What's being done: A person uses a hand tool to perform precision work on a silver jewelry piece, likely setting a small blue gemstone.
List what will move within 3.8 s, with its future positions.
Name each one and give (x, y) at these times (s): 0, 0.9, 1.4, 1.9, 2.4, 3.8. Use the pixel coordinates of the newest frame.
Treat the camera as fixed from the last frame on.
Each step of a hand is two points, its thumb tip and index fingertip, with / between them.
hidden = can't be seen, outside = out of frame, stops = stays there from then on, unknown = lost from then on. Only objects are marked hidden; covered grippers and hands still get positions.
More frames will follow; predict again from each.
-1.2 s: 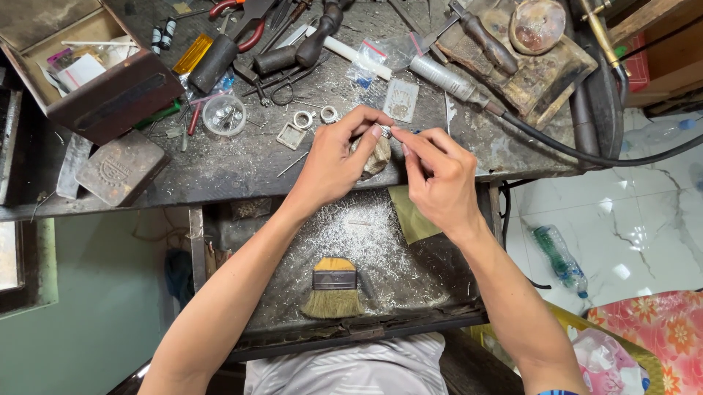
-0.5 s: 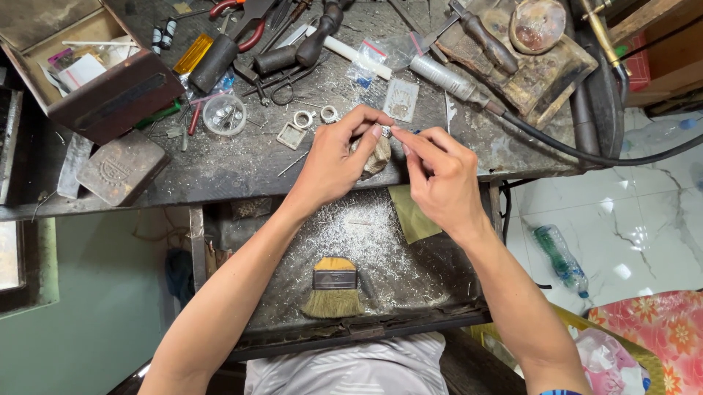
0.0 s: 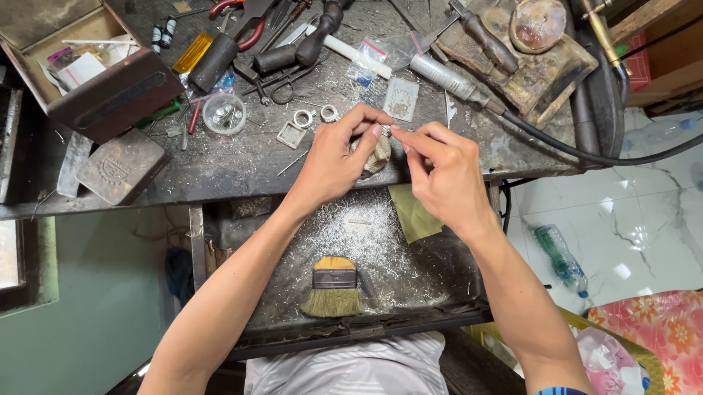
small metal hand tool: (405, 144) (407, 144) (416, 121) (442, 131) (441, 140) (441, 142)
right hand: (412, 142)/(391, 136) (414, 147)/(392, 140) (422, 119)/(407, 116) (443, 131)/(427, 119) (441, 138)/(429, 133) (443, 138)/(430, 133)

